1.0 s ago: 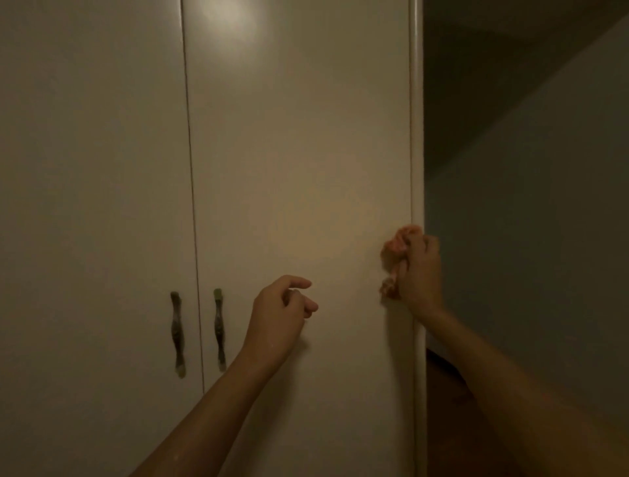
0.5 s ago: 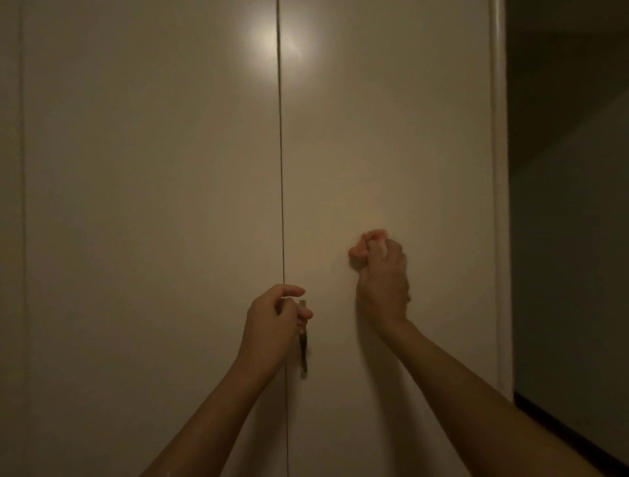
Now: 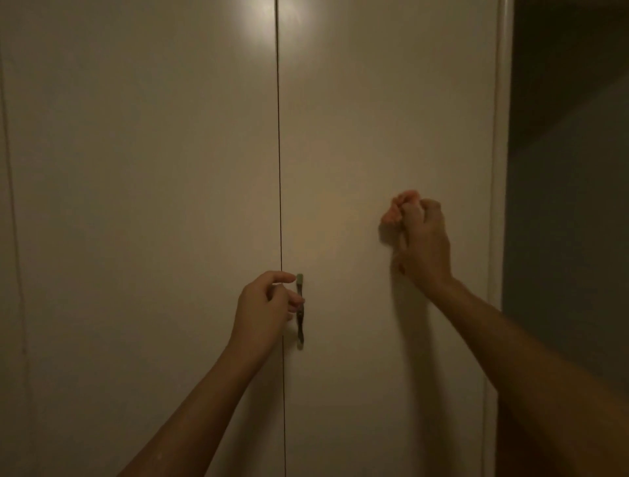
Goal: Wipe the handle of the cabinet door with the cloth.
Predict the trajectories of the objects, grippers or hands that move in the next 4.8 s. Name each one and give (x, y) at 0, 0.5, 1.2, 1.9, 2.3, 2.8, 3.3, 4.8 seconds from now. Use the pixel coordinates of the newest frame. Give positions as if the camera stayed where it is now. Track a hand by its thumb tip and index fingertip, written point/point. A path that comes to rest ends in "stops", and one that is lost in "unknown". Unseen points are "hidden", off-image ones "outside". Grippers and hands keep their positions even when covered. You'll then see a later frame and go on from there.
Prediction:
pink cloth: (401, 214) (340, 350) (469, 286) (473, 354) (450, 389) (330, 384) (203, 382) (50, 343)
left hand: (277, 289)/(295, 279) (292, 336)/(313, 330) (346, 356)/(367, 348) (344, 368)/(363, 360) (295, 378)/(314, 369) (203, 393)/(224, 378) (66, 422)/(95, 402) outside
right hand: (395, 216)/(395, 214) (344, 361)/(335, 344) (468, 287)/(460, 282) (474, 344)/(471, 346) (448, 381)/(443, 389) (331, 397)/(335, 376) (206, 398)/(196, 372) (68, 374)/(38, 348)

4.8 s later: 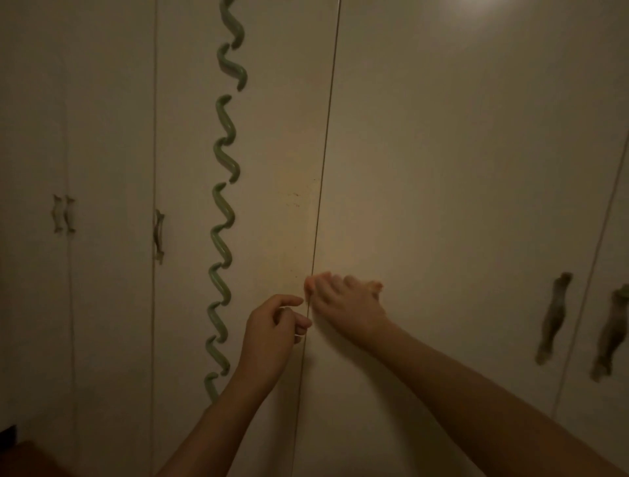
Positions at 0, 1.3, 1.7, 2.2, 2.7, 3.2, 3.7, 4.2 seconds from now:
pink cloth: (326, 286) outside (454, 240) (385, 393) (519, 419) outside outside outside
left hand: (282, 312)/(304, 304) (370, 294)/(396, 284) (355, 312)/(381, 302) (319, 341)/(341, 332) (434, 362)/(463, 354) (592, 407)/outside outside outside
right hand: (336, 316)/(319, 288) outside/(628, 116) (457, 263)/(450, 241) (391, 406)/(385, 400) (526, 432)/(512, 426) outside outside outside

